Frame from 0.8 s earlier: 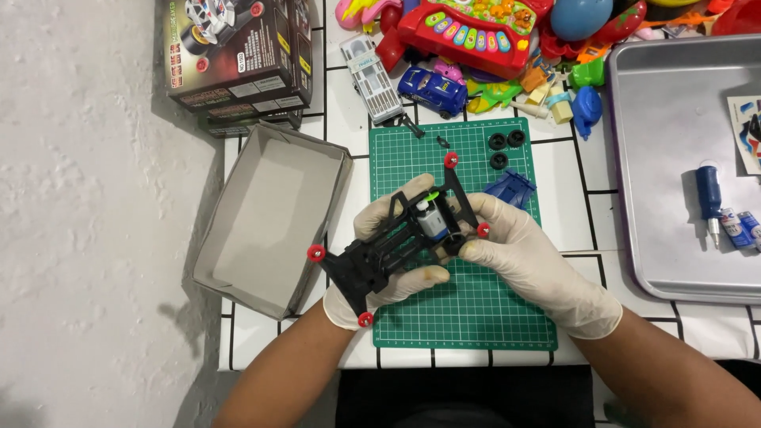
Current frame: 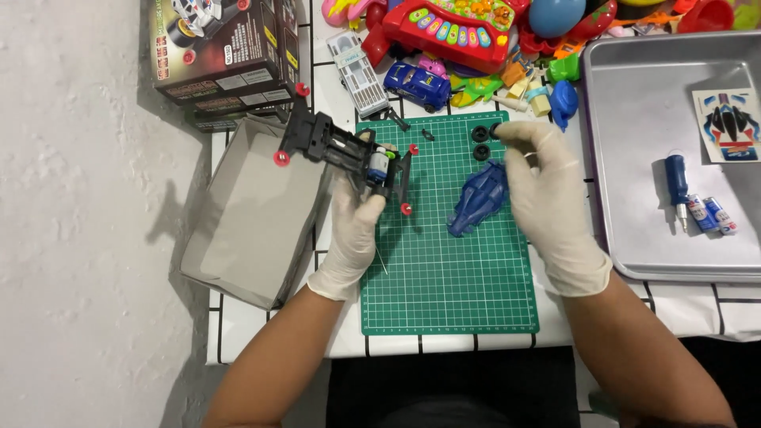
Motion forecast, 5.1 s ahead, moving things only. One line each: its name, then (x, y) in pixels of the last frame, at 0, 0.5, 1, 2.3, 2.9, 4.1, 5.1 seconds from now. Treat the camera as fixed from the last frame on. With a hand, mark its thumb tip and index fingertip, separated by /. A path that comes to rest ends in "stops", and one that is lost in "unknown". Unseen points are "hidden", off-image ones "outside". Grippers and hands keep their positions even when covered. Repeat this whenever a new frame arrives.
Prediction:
black toy car chassis with red rollers: (348, 151) (370, 140) (372, 142) (379, 151) (382, 153) (387, 154) (381, 176)
small black toy wheel: (497, 131) (504, 126) (430, 174) (430, 175) (430, 177) (431, 179) (436, 185)
left hand: (389, 190)/(373, 141) (366, 184)/(387, 154) (367, 170)/(389, 152) (404, 184)/(409, 160) (409, 189)/(413, 157) (413, 191)/(419, 159) (405, 174)/(415, 174)
right hand: (511, 151)/(500, 128) (495, 131)/(494, 116) (430, 186)/(430, 146) (433, 179)/(430, 157) (433, 183)/(429, 165) (430, 190)/(427, 167) (440, 176)/(435, 176)

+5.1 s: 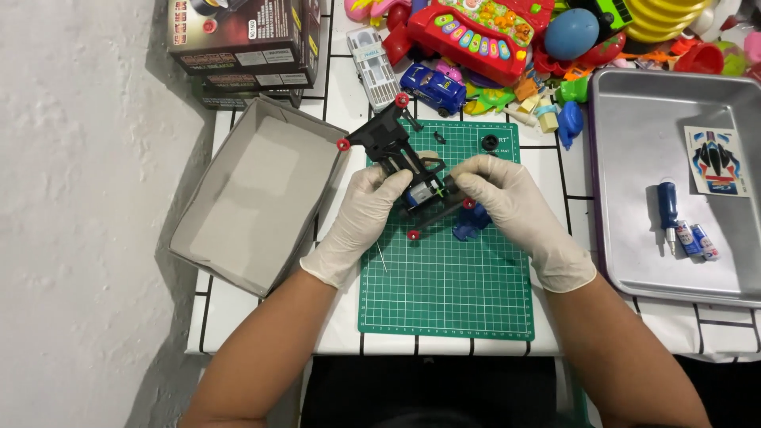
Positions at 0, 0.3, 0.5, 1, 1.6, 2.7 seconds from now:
black toy car chassis with red rollers: (405, 166) (399, 170) (400, 171) (401, 172) (402, 172) (414, 193)
small black toy wheel: (451, 184) (444, 190) (443, 191) (444, 195) (446, 194) (442, 221)
left hand: (431, 167)/(440, 167) (423, 169)/(433, 165) (423, 171)/(434, 165) (425, 169)/(434, 169) (426, 168)/(436, 165) (410, 191)/(411, 196)
right hand: (457, 175)/(450, 176) (464, 174)/(451, 157) (459, 177)/(453, 157) (458, 179)/(450, 169) (459, 178)/(456, 159) (484, 156)/(487, 144)

